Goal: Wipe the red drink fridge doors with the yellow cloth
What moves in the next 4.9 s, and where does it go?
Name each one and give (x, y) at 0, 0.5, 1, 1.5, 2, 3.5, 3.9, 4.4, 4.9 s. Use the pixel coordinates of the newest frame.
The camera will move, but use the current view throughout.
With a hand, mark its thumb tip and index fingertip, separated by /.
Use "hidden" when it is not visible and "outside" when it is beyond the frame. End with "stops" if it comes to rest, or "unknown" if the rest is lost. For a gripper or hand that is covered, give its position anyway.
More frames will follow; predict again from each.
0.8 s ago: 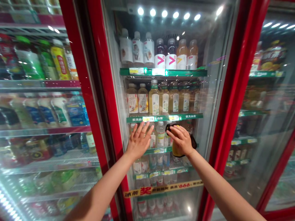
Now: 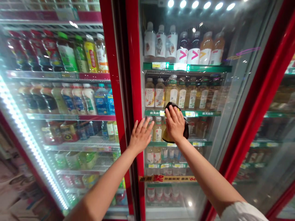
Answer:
yellow cloth with black trim: (175, 124) (165, 130) (151, 130) (150, 132) (151, 138) (153, 128) (154, 150) (157, 152) (156, 136)
left hand: (150, 135)/(154, 122) (142, 140)/(146, 128) (135, 144)/(138, 132) (132, 134)/(134, 119) (137, 142)/(144, 131) (142, 137)/(144, 125) (144, 160)/(145, 148) (161, 146)/(147, 141) (159, 137)/(162, 125)
right hand: (169, 120)/(166, 109) (161, 126)/(154, 118) (146, 124)/(139, 119) (141, 130)/(134, 128) (149, 142)/(141, 137) (155, 135)/(146, 129) (156, 157)/(147, 151) (171, 148)/(166, 144) (201, 143)/(196, 140)

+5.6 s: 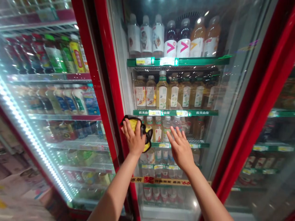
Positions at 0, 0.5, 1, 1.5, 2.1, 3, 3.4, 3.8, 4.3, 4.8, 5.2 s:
yellow cloth with black trim: (137, 133) (146, 137) (163, 141) (177, 137) (190, 140) (211, 136) (243, 112) (234, 127) (229, 142) (217, 161) (217, 151)
left hand: (144, 133)/(141, 121) (150, 140)/(154, 130) (165, 147)/(174, 141) (178, 142)/(189, 134) (193, 144)/(205, 139) (215, 137)/(225, 132) (246, 114)/(254, 102) (237, 131)/(249, 119) (232, 145)/(242, 137) (216, 162)/(227, 161) (216, 154)/(225, 147)
right hand: (176, 144)/(167, 131) (172, 136)/(168, 127) (195, 140)/(186, 135) (207, 139)/(198, 135) (220, 144)/(216, 133) (242, 152)/(243, 140) (266, 145)/(276, 130) (265, 141)/(279, 126) (251, 153)/(255, 138) (260, 163)/(263, 148) (250, 163)/(253, 150)

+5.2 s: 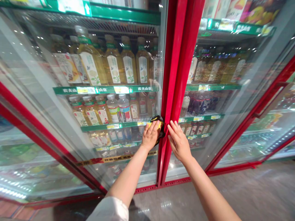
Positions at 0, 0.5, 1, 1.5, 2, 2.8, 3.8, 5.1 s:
yellow cloth with black trim: (155, 130) (146, 126) (143, 127) (131, 133) (120, 134) (82, 126) (71, 146) (74, 160)
left hand: (155, 132)/(161, 125) (150, 127)/(153, 118) (146, 126)/(147, 117) (137, 135)/(135, 125) (126, 136)/(124, 124) (95, 127)/(82, 114) (79, 150)/(76, 136) (78, 157)/(62, 151)
right hand: (171, 136)/(169, 125) (168, 135)/(165, 124) (165, 132)/(160, 121) (157, 134)/(149, 124) (146, 134)/(140, 122) (123, 134)/(113, 121) (101, 144)/(82, 133) (101, 157)/(79, 153)

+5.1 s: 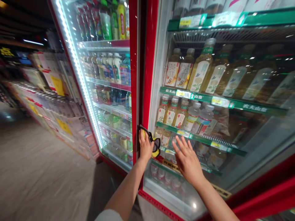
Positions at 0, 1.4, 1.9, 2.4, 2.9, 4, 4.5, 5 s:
yellow cloth with black trim: (149, 141) (161, 136) (171, 147) (192, 155) (212, 160) (226, 172) (228, 173) (217, 167)
left hand: (151, 140)/(146, 130) (171, 137)/(165, 127) (178, 150)/(181, 143) (196, 160)/(205, 157) (215, 166)/(229, 165) (235, 181)/(245, 177) (240, 183)/(250, 178) (224, 173)/(239, 170)
right hand: (180, 155)/(173, 142) (190, 157)/(186, 151) (212, 168)/(207, 160) (223, 173)/(215, 163) (243, 180)/(236, 170) (273, 205)/(266, 191) (268, 204)/(259, 189) (263, 198)/(254, 181)

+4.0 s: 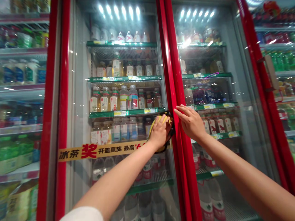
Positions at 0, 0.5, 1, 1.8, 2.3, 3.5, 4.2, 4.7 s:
yellow cloth with black trim: (162, 130) (164, 130) (154, 129) (135, 127) (119, 131) (93, 156) (86, 154) (72, 167)
left hand: (170, 133)/(172, 124) (173, 132)/(174, 122) (162, 132)/(165, 119) (143, 128)/(143, 115) (126, 131)/(125, 119) (104, 151)/(101, 138) (95, 154)/(95, 140) (84, 158)/(78, 147)
right hand: (181, 118)/(172, 110) (182, 121)/(172, 115) (181, 124)/(172, 117) (163, 130)/(153, 122) (147, 132)/(138, 126) (122, 143)/(113, 136) (122, 145)/(110, 137) (122, 145)/(109, 137)

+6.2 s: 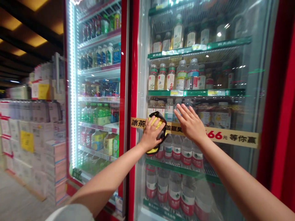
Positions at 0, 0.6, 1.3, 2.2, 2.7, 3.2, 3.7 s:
yellow cloth with black trim: (155, 133) (161, 127) (172, 118) (186, 125) (202, 123) (182, 114) (138, 120)
left hand: (162, 134)/(165, 123) (169, 129)/(173, 117) (180, 118)/(178, 104) (194, 126)/(196, 112) (209, 129)/(213, 113) (191, 116)/(192, 101) (146, 118)/(143, 107)
right hand: (181, 121)/(173, 109) (186, 118)/(178, 109) (218, 120)/(207, 112) (225, 121)/(214, 110) (230, 121)/(219, 109) (230, 123)/(222, 110) (230, 125)/(224, 113)

